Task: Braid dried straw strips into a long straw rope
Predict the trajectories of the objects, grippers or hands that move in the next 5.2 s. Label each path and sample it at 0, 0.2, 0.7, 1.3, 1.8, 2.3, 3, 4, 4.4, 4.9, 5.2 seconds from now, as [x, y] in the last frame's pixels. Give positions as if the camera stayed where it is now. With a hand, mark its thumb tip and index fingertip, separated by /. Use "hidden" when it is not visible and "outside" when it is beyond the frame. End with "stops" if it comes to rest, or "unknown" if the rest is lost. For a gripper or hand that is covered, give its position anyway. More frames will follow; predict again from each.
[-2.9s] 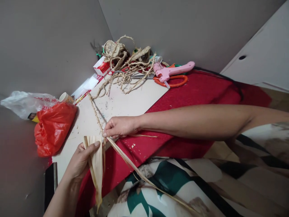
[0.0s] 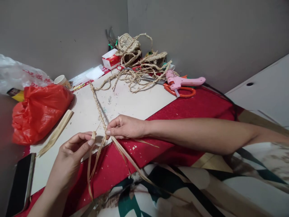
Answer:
braided straw rope: [101, 113] [99, 112] [99, 113] [101, 118] [101, 121] [104, 119] [106, 113] [107, 115] [104, 117] [105, 115] [107, 115]
left hand: [95, 142]/[91, 141] [105, 143]/[101, 143] [106, 140]/[104, 138] [110, 140]/[105, 145] [113, 142]/[109, 139] [113, 136]/[113, 140] [120, 133]/[118, 142] [122, 135]/[120, 141] [120, 138]/[117, 142] [123, 141]/[121, 143] [120, 141]/[120, 144]
right hand: [105, 135]/[109, 140] [104, 135]/[110, 140] [104, 136]/[111, 142] [105, 136]/[110, 143] [108, 140]/[113, 144] [113, 137]/[111, 134] [119, 136]/[107, 119] [121, 144]/[123, 144] [124, 162]/[132, 157] [116, 139]/[124, 147] [118, 136]/[126, 144]

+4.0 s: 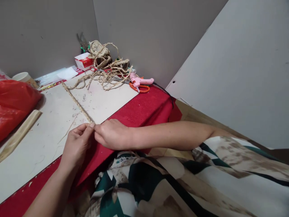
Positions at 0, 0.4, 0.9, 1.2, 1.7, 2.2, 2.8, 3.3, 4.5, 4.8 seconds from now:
left hand: [95, 126]/[95, 132] [93, 127]/[91, 132] [96, 130]/[96, 133] [94, 131]/[95, 136] [97, 140]/[96, 138] [91, 128]/[92, 131] [96, 128]/[95, 137] [95, 128]/[92, 138] [94, 133]/[92, 143] [94, 139]/[92, 142]
right hand: [95, 134]/[98, 136] [96, 144]/[105, 142] [91, 130]/[99, 136] [93, 128]/[100, 133] [91, 131]/[100, 132] [92, 130]/[92, 135] [97, 129]/[98, 134] [99, 138]/[104, 144] [94, 129]/[100, 134] [90, 131]/[98, 136]

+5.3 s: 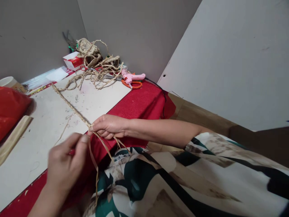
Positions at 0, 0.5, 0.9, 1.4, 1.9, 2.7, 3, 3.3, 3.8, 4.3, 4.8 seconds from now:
left hand: [85, 138]/[88, 145] [91, 133]/[90, 136] [91, 130]/[90, 138] [91, 129]/[89, 138] [91, 130]/[90, 137] [92, 138]/[92, 144] [95, 145]/[93, 143] [97, 149]/[92, 154] [92, 136]/[92, 138] [92, 133]/[91, 142] [94, 133]/[93, 140]
right hand: [90, 132]/[89, 136] [92, 132]/[95, 137] [93, 130]/[98, 135] [93, 139]/[95, 142] [93, 143]/[100, 141] [91, 132]/[95, 140] [88, 135]/[97, 140] [91, 134]/[91, 140] [92, 135]/[95, 141] [96, 131]/[97, 135] [100, 157]/[104, 157]

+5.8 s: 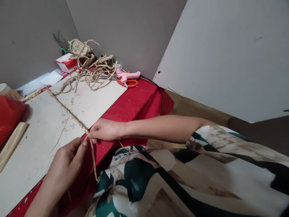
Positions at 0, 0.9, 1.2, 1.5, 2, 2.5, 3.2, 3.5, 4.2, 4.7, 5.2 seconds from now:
left hand: [90, 145]/[92, 146] [89, 137]/[89, 140] [93, 139]/[92, 145] [92, 138]/[91, 146] [92, 138]/[90, 146] [92, 138]/[93, 139] [93, 149]/[95, 147] [94, 159]/[96, 160] [94, 138]/[93, 147] [91, 136]/[87, 148] [92, 138]/[93, 142]
right hand: [90, 137]/[93, 144] [88, 138]/[90, 144] [93, 138]/[95, 143] [95, 137]/[99, 139] [109, 164]/[115, 164] [83, 141]/[97, 141] [84, 140]/[97, 142] [90, 139]/[92, 145] [95, 138]/[97, 141] [98, 151]/[97, 149] [88, 136]/[96, 140]

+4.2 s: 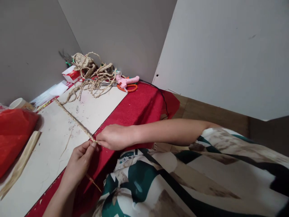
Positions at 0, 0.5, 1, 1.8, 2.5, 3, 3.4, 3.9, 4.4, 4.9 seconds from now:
braided straw rope: [78, 123] [76, 122] [75, 122] [77, 122] [77, 125] [75, 123] [79, 131] [85, 138] [93, 142] [74, 126]
wide dried straw strip: [21, 162] [21, 162] [21, 162] [21, 162] [21, 162] [21, 162] [21, 162] [34, 166] [63, 142] [123, 151]
left hand: [98, 143]/[98, 152] [95, 141]/[92, 153] [96, 144]/[97, 147] [96, 149]/[98, 151] [96, 142]/[98, 148] [99, 141]/[101, 143] [99, 141]/[103, 148] [99, 143]/[98, 156] [98, 143]/[100, 153] [98, 141]/[101, 150]
right hand: [99, 143]/[102, 146] [102, 156]/[101, 154] [92, 142]/[100, 145] [92, 145]/[97, 149] [96, 147]/[99, 151] [109, 140]/[116, 143] [63, 126]/[66, 130] [31, 140]/[36, 139] [39, 119]/[35, 115] [101, 125]/[105, 121]

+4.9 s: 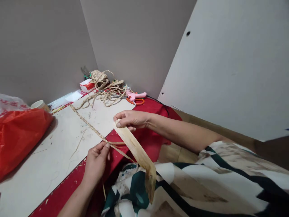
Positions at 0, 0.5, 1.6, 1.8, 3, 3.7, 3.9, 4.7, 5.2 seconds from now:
braided straw rope: [90, 127] [92, 128] [90, 124] [92, 124] [95, 123] [95, 123] [93, 124] [92, 123] [89, 126]
wide dried straw strip: [138, 152] [146, 167] [131, 167] [130, 166] [128, 165] [133, 166] [131, 154] [132, 161] [127, 160]
left hand: [111, 143]/[111, 154] [110, 142]/[112, 142] [105, 140]/[106, 143] [106, 140]/[107, 143] [107, 137]/[108, 143] [107, 138]/[108, 145] [105, 137]/[105, 146] [106, 135]/[103, 143] [104, 138]/[104, 143]
right hand: [117, 128]/[120, 125] [111, 152]/[115, 150] [110, 156]/[109, 151] [113, 156]/[113, 153] [114, 151]/[118, 156] [113, 149]/[119, 154] [118, 136]/[120, 142] [165, 118]/[160, 122] [114, 152]/[120, 154]

